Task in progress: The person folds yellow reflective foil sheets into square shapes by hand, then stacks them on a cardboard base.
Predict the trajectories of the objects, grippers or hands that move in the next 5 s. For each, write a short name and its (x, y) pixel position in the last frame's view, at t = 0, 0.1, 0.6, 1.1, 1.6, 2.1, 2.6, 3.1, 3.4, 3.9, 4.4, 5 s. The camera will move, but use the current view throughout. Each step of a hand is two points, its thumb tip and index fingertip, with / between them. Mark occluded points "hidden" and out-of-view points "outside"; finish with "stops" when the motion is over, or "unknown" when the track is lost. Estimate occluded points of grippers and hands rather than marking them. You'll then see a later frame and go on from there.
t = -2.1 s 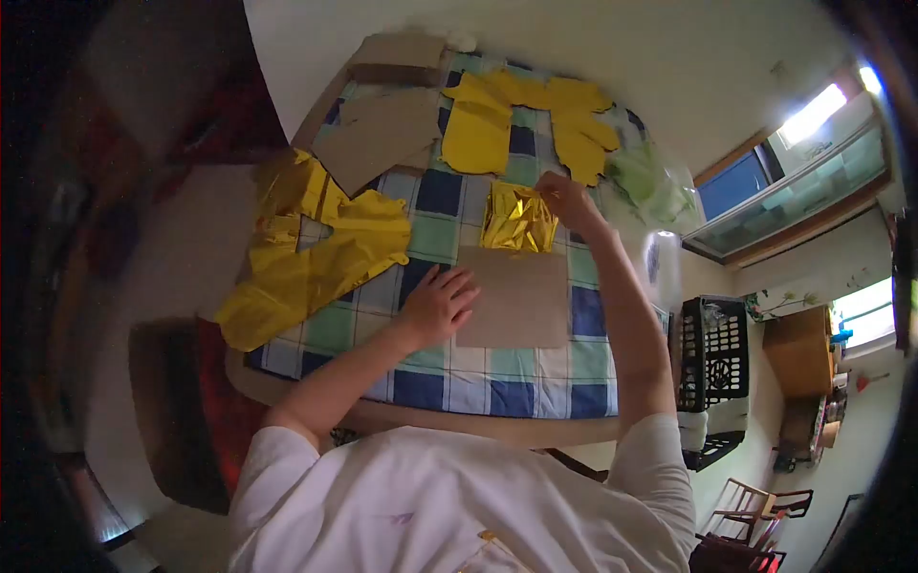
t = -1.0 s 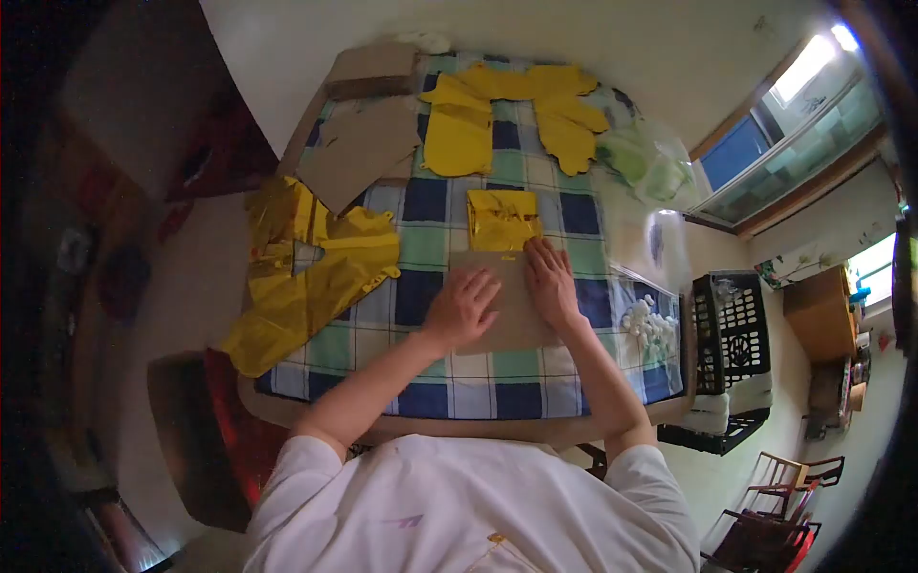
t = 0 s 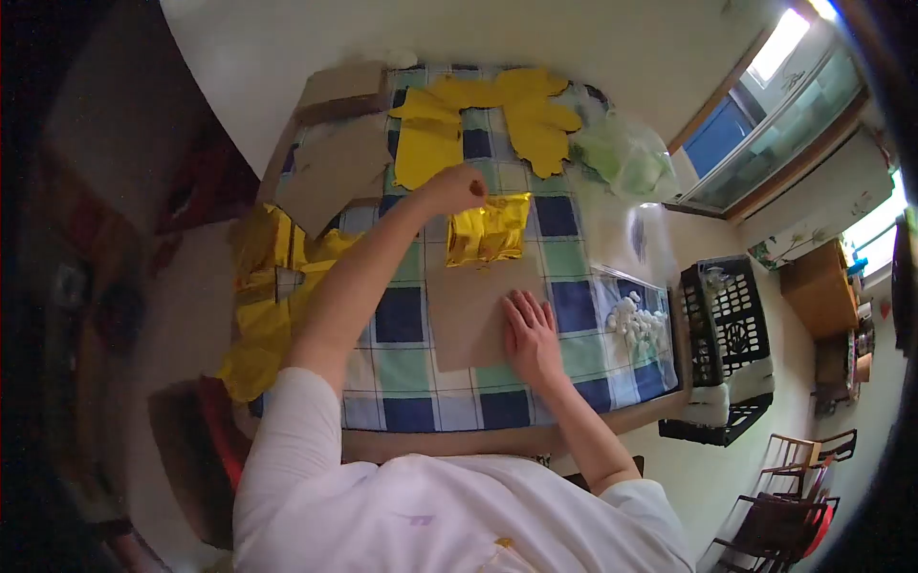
folded gold foil sheet: (488, 231) (512, 269) (494, 292) (483, 285) (472, 236) (455, 232) (464, 251) (465, 267) (471, 274) (469, 274) (473, 248) (473, 248)
brown cardboard backing card: (485, 314) (485, 314) (485, 314) (485, 314) (485, 314) (483, 314) (527, 384) (541, 337) (540, 227) (609, 266) (513, 298) (473, 329)
left hand: (484, 210)/(478, 204) (488, 289)/(483, 278) (440, 328)/(443, 309) (441, 328)/(442, 314) (441, 329)/(445, 311) (441, 328)/(445, 311) (503, 293)/(513, 274) (448, 319)/(450, 296) (439, 272)/(435, 251) (513, 291)/(520, 270) (416, 249)/(412, 233) (448, 319)/(449, 291)
right hand: (513, 326)/(510, 300) (509, 328)/(508, 300) (524, 338)/(513, 328) (521, 282)/(508, 254) (519, 223)/(525, 192) (540, 314)/(553, 306) (590, 372)/(593, 368) (596, 329)/(593, 328) (547, 256)/(538, 252) (599, 299)/(593, 299) (571, 311)/(569, 308) (509, 337)/(521, 313)

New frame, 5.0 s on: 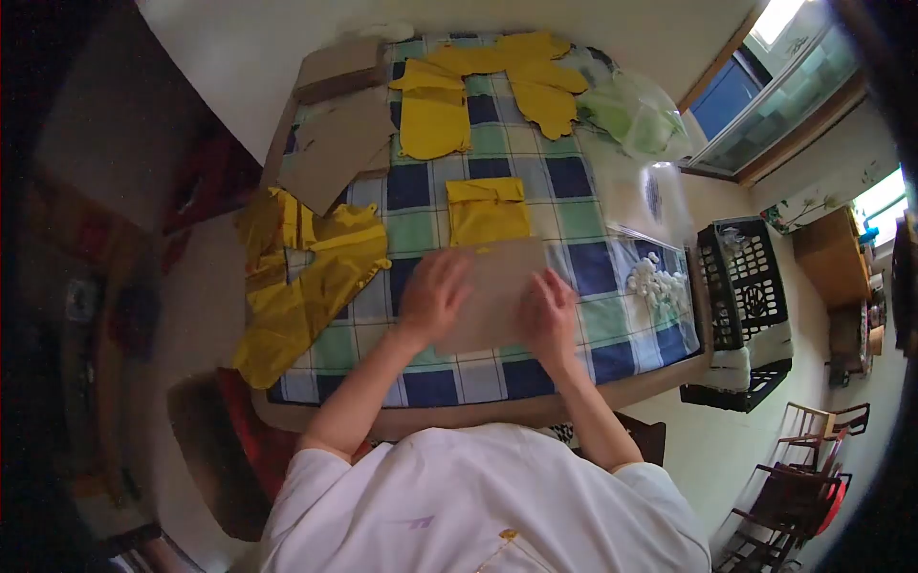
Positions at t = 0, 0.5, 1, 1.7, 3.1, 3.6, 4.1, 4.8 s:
folded gold foil sheet: (488, 212) (488, 212) (488, 212) (490, 207) (474, 251) (472, 275) (470, 272) (492, 274)
brown cardboard backing card: (492, 295) (491, 297) (491, 284) (490, 297) (490, 297) (490, 297) (475, 307) (499, 305)
left hand: (465, 287)/(464, 258) (450, 281)/(446, 251) (464, 271)/(464, 247) (483, 186)/(475, 185) (446, 310)/(446, 284) (441, 292)/(437, 267) (438, 238)/(432, 237) (478, 284)/(470, 246)
right hand: (529, 302)/(540, 277) (546, 291)/(550, 281) (527, 288)/(528, 263) (524, 289)/(526, 262) (479, 241)/(473, 234) (486, 279)/(473, 252) (476, 282)/(471, 257) (562, 267)/(568, 258)

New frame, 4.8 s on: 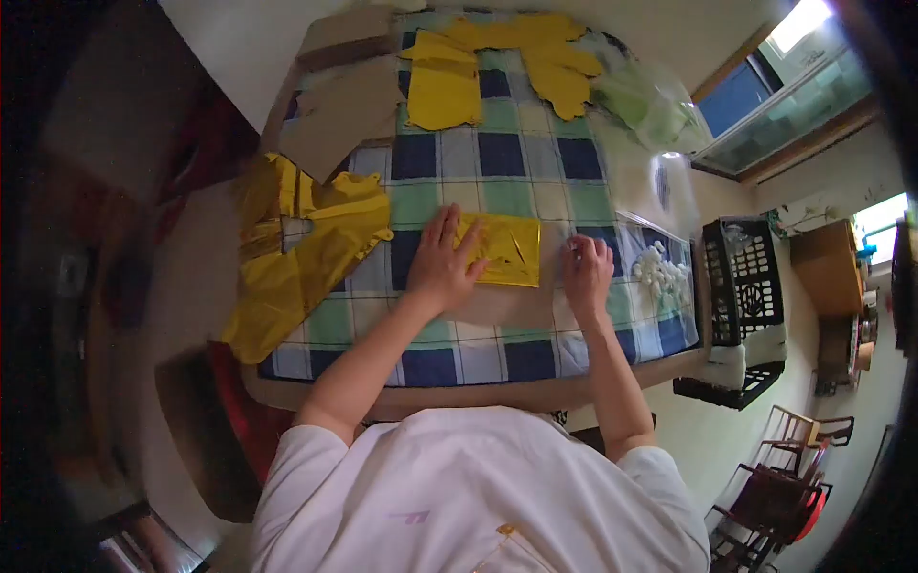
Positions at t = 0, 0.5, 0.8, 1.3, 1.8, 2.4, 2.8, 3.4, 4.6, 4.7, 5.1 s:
folded gold foil sheet: (501, 251) (503, 246) (503, 245) (501, 248) (497, 248) (479, 249) (495, 254) (505, 251) (488, 256) (478, 249) (486, 253)
brown cardboard backing card: (506, 284) (505, 279) (506, 278) (506, 281) (496, 287) (496, 287) (496, 287) (507, 286) (485, 250) (475, 244) (490, 252)
left hand: (484, 260)/(477, 220) (481, 259)/(474, 216) (483, 260)/(476, 214) (486, 264)/(482, 218) (488, 262)/(481, 221) (460, 283)/(447, 242) (493, 250)/(496, 215) (498, 254)/(493, 212) (471, 238)/(465, 206) (447, 239)/(443, 204) (469, 249)/(463, 211)
right hand: (570, 249)/(576, 240) (546, 226)/(544, 216) (543, 216)/(540, 209) (535, 216)/(534, 213) (519, 220)/(520, 202) (504, 245)/(518, 211) (506, 250)/(511, 216) (547, 274)/(560, 269) (501, 255)/(501, 225) stops

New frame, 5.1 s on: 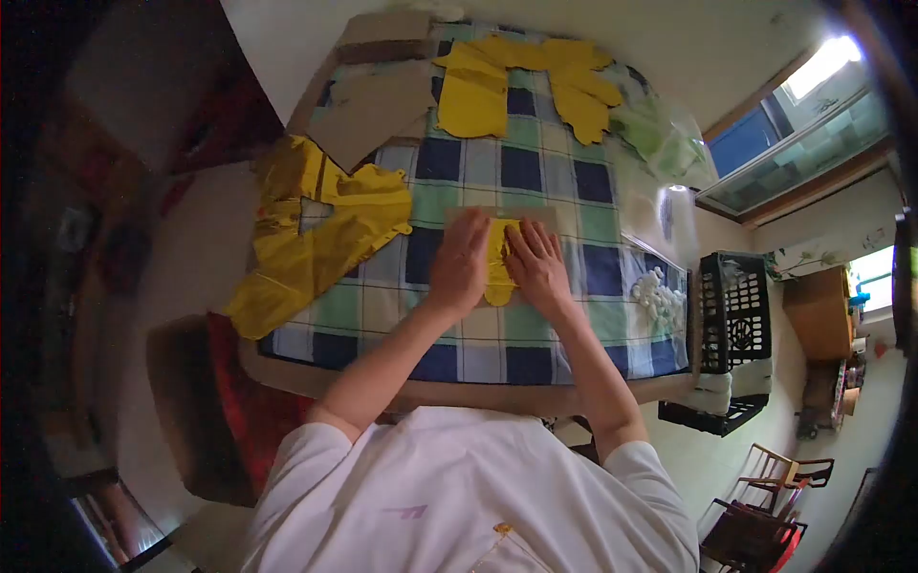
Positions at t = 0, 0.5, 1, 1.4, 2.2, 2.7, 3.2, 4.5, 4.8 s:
folded gold foil sheet: (499, 258) (501, 259) (501, 259) (504, 257) (513, 257) (512, 257) (518, 242) stops
small white ribbon bundle: hidden hidden hidden hidden hidden hidden hidden (641, 300) (619, 287)
left hand: (484, 251)/(484, 215) (500, 272)/(480, 223) (482, 286)/(498, 250) (485, 272)/(506, 248) (492, 247)/(510, 235) (494, 247)/(512, 235) (491, 246)/(510, 234) (486, 260)/(512, 237) (487, 259)/(515, 236)
right hand: (511, 259)/(513, 229) (522, 258)/(530, 225) (521, 258)/(530, 225) (520, 259)/(530, 225) (537, 326)/(521, 306) (526, 318)/(514, 301) (521, 279)/(519, 253) (630, 308)/(636, 296) (615, 293)/(617, 291)

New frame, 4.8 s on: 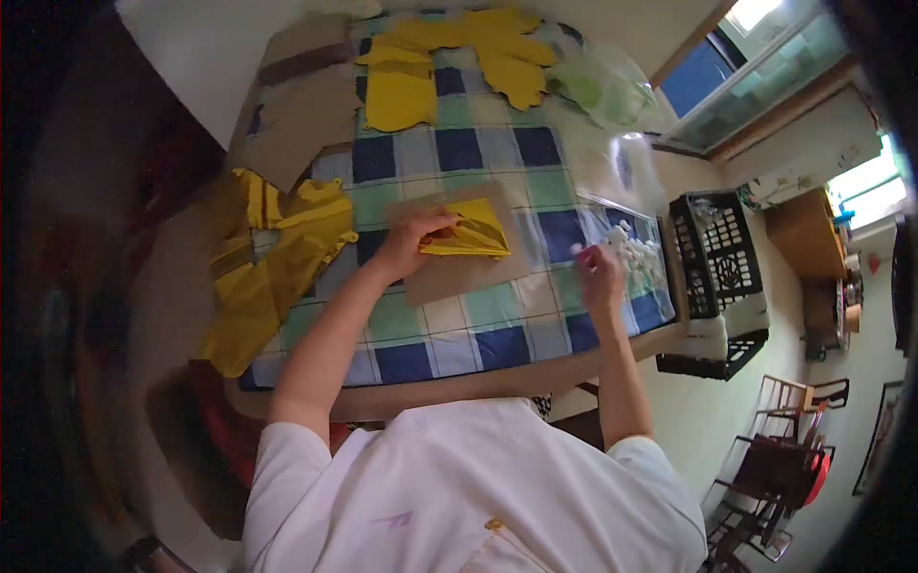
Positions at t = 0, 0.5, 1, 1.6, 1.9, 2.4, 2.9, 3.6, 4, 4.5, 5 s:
small white ribbon bundle: (579, 251) (543, 240) (543, 240) (543, 240) (559, 235) hidden hidden hidden hidden hidden hidden
clear plastic bag: hidden hidden hidden hidden hidden hidden hidden hidden (619, 180) (590, 168) (394, 177)
left hand: (438, 249)/(460, 220) (438, 248)/(458, 221) (437, 244)/(456, 219) (439, 242)/(459, 218) (437, 257)/(456, 231) (455, 284)/(468, 243) (461, 243)/(460, 211) (475, 252)/(457, 208) (475, 253)/(459, 209) (474, 252)/(456, 208) (473, 252)/(451, 216)
right hand: (581, 256)/(582, 254) (629, 240)/(626, 241) (472, 295)/(469, 277) (444, 277)/(441, 252) (529, 265)/(536, 236) (488, 223)/(479, 195) (468, 226)/(463, 196) (535, 187)/(545, 158) (599, 169)/(610, 167) (622, 152)/(621, 147) (426, 194)/(419, 180)

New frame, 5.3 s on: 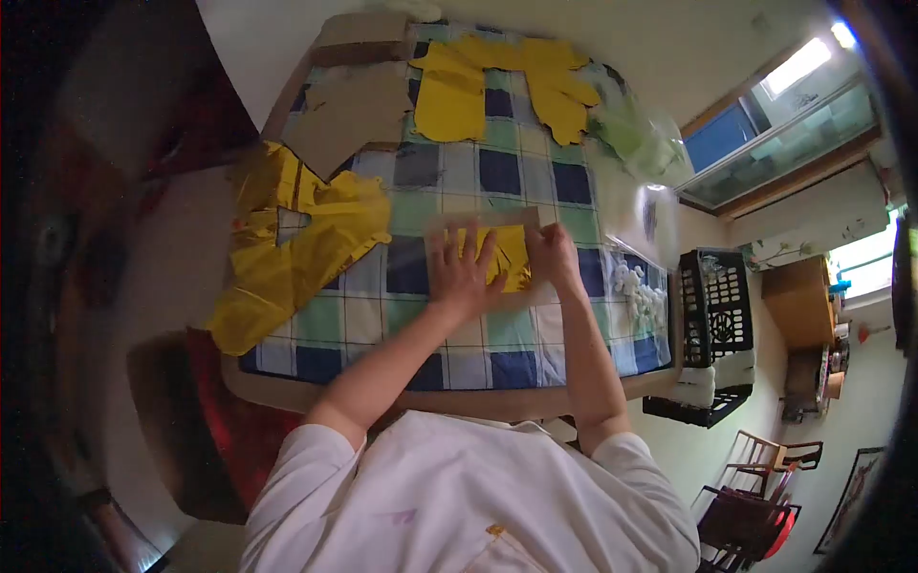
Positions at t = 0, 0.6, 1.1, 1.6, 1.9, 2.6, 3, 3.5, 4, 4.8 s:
folded gold foil sheet: (498, 259) (559, 292) (547, 314) (499, 324) (499, 317) (481, 329) (488, 321) (474, 312) (477, 368) (475, 373)
brown cardboard backing card: (491, 262) (553, 290) (544, 311) (495, 323) (493, 318) (475, 331) (481, 323) (469, 320) (472, 379) (470, 378)
clear plastic bag: (430, 193) (431, 201) (447, 255) (488, 242) (499, 231) (466, 245) (467, 243) (464, 244) (459, 292) (461, 296)
left hand: (502, 275)/(491, 230) (440, 225)/(441, 212) (487, 249)/(486, 246) (503, 270)/(498, 270) (506, 280)/(501, 282) (489, 274)/(490, 252) (497, 278)/(495, 275) (408, 270)/(401, 250) (418, 340)/(419, 343) (411, 348)/(412, 351)
right hand: (532, 240)/(542, 235) (588, 298)/(593, 279) (578, 316)/(592, 293) (530, 325)/(551, 294) (531, 316)/(554, 287) (516, 323)/(528, 291) (515, 315)/(533, 283) (537, 286)/(540, 276) (530, 339)/(527, 341) (542, 359)/(535, 367)

